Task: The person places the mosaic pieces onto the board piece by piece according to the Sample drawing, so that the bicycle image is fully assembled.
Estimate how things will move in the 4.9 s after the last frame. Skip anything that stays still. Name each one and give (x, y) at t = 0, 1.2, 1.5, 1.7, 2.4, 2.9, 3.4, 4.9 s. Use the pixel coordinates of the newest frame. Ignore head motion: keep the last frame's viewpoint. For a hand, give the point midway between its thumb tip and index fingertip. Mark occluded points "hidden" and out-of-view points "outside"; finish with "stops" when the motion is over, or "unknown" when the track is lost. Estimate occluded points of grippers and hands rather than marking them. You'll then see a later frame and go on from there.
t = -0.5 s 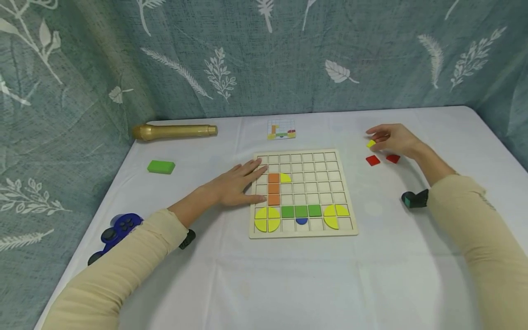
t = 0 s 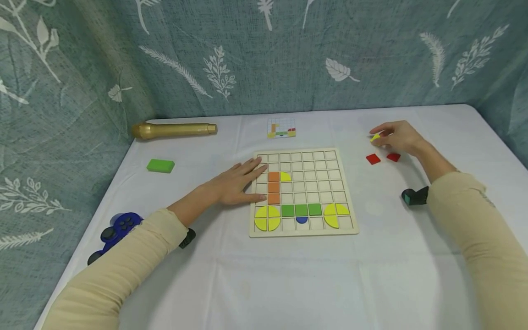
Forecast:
yellow quarter-circle mosaic piece: (375, 138) (364, 178) (358, 199) (354, 208) (347, 221) stops
right hand: (359, 139) (350, 176) (344, 196) (342, 204) (335, 217) (334, 214) (343, 203) (376, 153)

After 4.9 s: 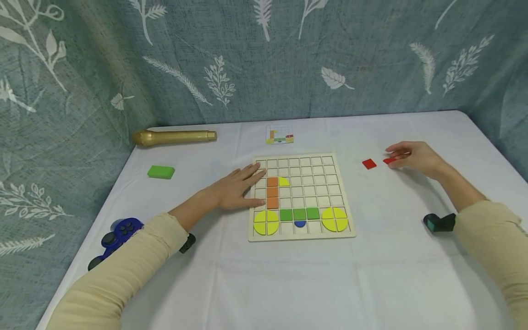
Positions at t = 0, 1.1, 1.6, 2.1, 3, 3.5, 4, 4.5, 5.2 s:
red quarter-circle mosaic piece: (390, 160) (359, 163) (337, 181) (325, 195) (325, 201) stops
right hand: (372, 157) (346, 161) (325, 178) (312, 191) (309, 192) (308, 192) (317, 173) (343, 147) (351, 159)

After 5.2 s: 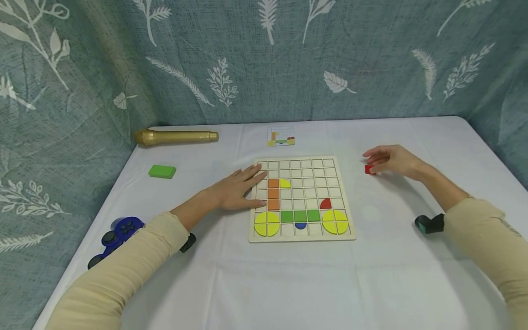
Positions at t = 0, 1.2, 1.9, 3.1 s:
red square mosaic piece: (370, 169) (379, 174) (356, 193) hidden
right hand: (353, 163) (361, 169) (341, 189) unknown

